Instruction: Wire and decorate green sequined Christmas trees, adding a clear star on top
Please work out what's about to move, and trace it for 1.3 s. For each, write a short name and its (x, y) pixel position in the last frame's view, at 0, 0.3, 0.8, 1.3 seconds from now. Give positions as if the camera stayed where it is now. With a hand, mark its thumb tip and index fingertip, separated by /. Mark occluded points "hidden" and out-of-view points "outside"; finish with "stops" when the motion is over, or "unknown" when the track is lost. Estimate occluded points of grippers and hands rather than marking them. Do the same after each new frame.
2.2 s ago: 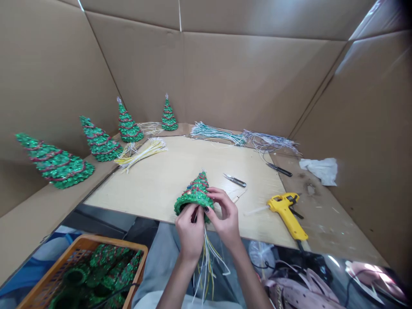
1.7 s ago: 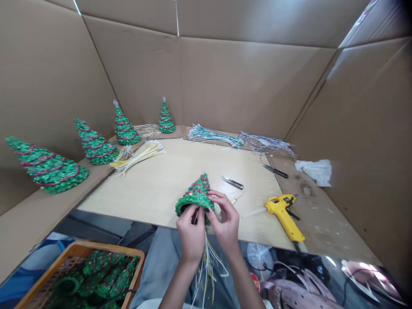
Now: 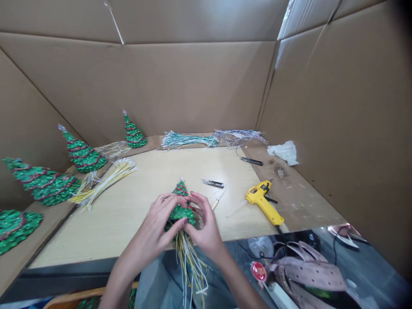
green Christmas tree with red garland, clear star and trailing wires: (181, 206) (178, 206) (168, 207) (166, 208)
left hand: (186, 217)/(188, 209) (182, 214)/(184, 207) (166, 219)/(164, 208) (159, 218)/(161, 208)
right hand: (181, 222)/(190, 194) (183, 221)/(192, 194) (183, 225)/(179, 205) (186, 227)/(182, 207)

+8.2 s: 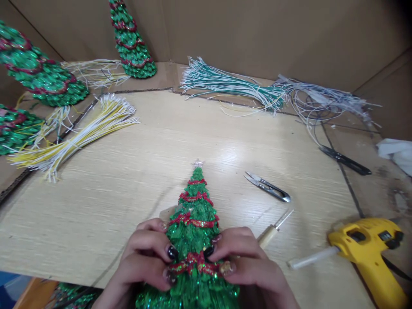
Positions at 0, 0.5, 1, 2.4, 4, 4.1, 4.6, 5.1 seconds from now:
green Christmas tree with red garland, clear star and trailing wires: (193, 247) (188, 246) (187, 242) (201, 266) (207, 262) (204, 252) (209, 210) (261, 186)
right hand: (212, 283)/(212, 278) (215, 267)/(202, 264) (207, 259)/(197, 249) outside/(200, 277) outside/(249, 232) outside/(258, 236) (269, 293)/(215, 203) unknown

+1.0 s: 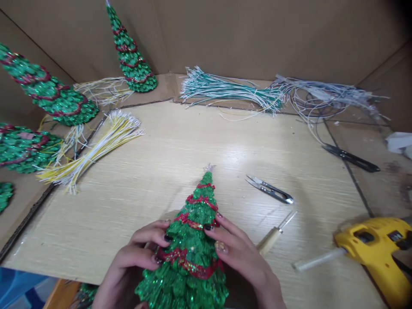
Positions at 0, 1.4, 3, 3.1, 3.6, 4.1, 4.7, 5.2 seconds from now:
green Christmas tree with red garland, clear star and trailing wires: (192, 245) (205, 268) (211, 264) (208, 255) (207, 218) (251, 196) (306, 192) (293, 178)
left hand: (152, 295)/(158, 265) (167, 267)/(170, 271) (182, 272)/(198, 274) (180, 261)/(191, 261) (176, 249)/(174, 258) (195, 235)/(158, 204) (249, 290)/(232, 214) unknown
right hand: (213, 262)/(202, 252) outside/(202, 278) outside/(249, 236) outside/(258, 240) (262, 292)/(216, 210) outside/(261, 181) unknown

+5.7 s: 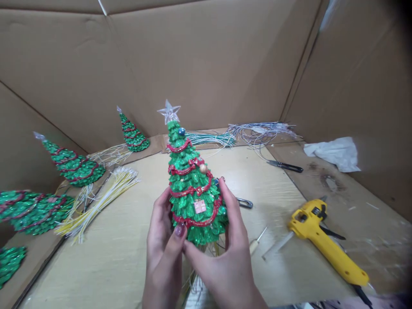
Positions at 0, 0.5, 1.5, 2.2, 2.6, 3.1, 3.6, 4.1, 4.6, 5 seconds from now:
green Christmas tree with red garland, clear star and trailing wires: (192, 187) (186, 192) (182, 198) (182, 198) (181, 195) (194, 197) (196, 203) (199, 201) (205, 209) (206, 226)
left hand: (181, 220)/(170, 188) (185, 221)/(167, 195) (186, 225)/(161, 200) (190, 225)/(159, 201) (188, 219)/(162, 197) (177, 209)/(176, 199) (188, 215)/(182, 195) (194, 247)/(176, 195) (197, 280)/(173, 200) outside/(180, 215)
right hand: (179, 235)/(220, 182) (203, 238)/(216, 194) (208, 239)/(213, 196) (202, 242)/(213, 197) (208, 244)/(216, 195) (192, 256)/(224, 187) (204, 258)/(224, 190) (209, 283)/(225, 196) (208, 302)/(228, 195) outside/(226, 202)

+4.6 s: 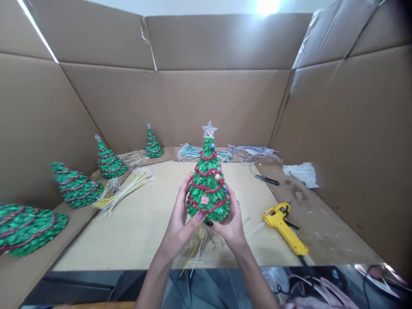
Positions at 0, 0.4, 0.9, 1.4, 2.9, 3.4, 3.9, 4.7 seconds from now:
green Christmas tree with red garland, clear star and trailing wires: (209, 183) (208, 190) (207, 191) (203, 195) (206, 199) (206, 198) (207, 197) (206, 203)
left hand: (203, 208)/(192, 177) (211, 225)/(195, 185) (211, 228)/(191, 186) (203, 235)/(185, 192) (203, 249)/(183, 197) (207, 248)/(184, 198) (205, 242)/(187, 195) (209, 233)/(188, 197)
right hand: (206, 224)/(221, 182) (208, 231)/(219, 187) (211, 239)/(220, 188) (203, 247)/(219, 193) (207, 262)/(221, 196) (209, 262)/(222, 197) (200, 251)/(227, 198) (191, 257)/(230, 203)

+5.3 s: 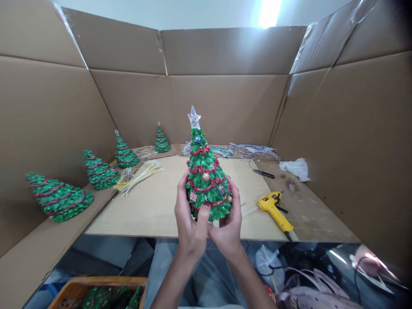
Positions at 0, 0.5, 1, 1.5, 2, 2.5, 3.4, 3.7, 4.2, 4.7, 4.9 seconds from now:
green Christmas tree with red garland, clear star and trailing wires: (205, 179) (206, 178) (201, 186) (198, 193) (200, 197) (201, 197) (198, 201) (199, 200) (199, 199) (199, 203) (199, 204)
left hand: (208, 199)/(193, 172) (209, 198)/(194, 172) (193, 154)/(202, 152) (195, 164)/(199, 166) (199, 166)/(202, 169) (198, 165)/(201, 170) (199, 169)/(200, 176) (205, 170)/(203, 177) stops
right hand: (197, 215)/(227, 181) (197, 215)/(228, 180) (201, 221)/(216, 184) (217, 204)/(216, 185) (216, 206)/(210, 201) (219, 207)/(209, 201) (217, 212)/(210, 205) (222, 210)/(211, 204) (223, 208)/(211, 201) (220, 210)/(212, 209) (220, 211)/(214, 212)

